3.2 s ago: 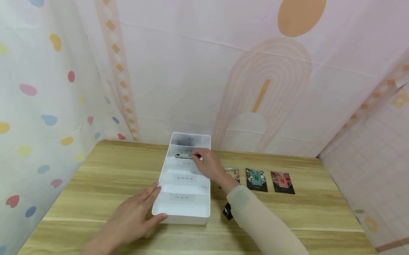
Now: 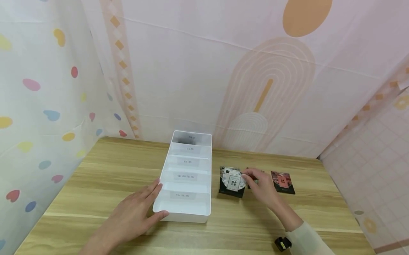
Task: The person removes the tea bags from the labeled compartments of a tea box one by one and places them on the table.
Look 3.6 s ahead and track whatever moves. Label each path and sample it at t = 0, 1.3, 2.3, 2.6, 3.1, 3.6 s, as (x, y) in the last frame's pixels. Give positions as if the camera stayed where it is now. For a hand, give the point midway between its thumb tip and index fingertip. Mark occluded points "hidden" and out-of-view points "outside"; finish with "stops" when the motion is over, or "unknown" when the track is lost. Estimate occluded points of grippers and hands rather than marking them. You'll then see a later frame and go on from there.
white and black tea bag: (233, 182) (231, 205) stops
right hand: (232, 175) (226, 194) (227, 192) (228, 184) (223, 170) (213, 154)

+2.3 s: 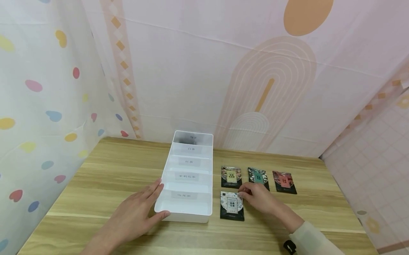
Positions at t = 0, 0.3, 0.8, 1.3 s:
right hand: (228, 192) (229, 184) (225, 170) (215, 154)

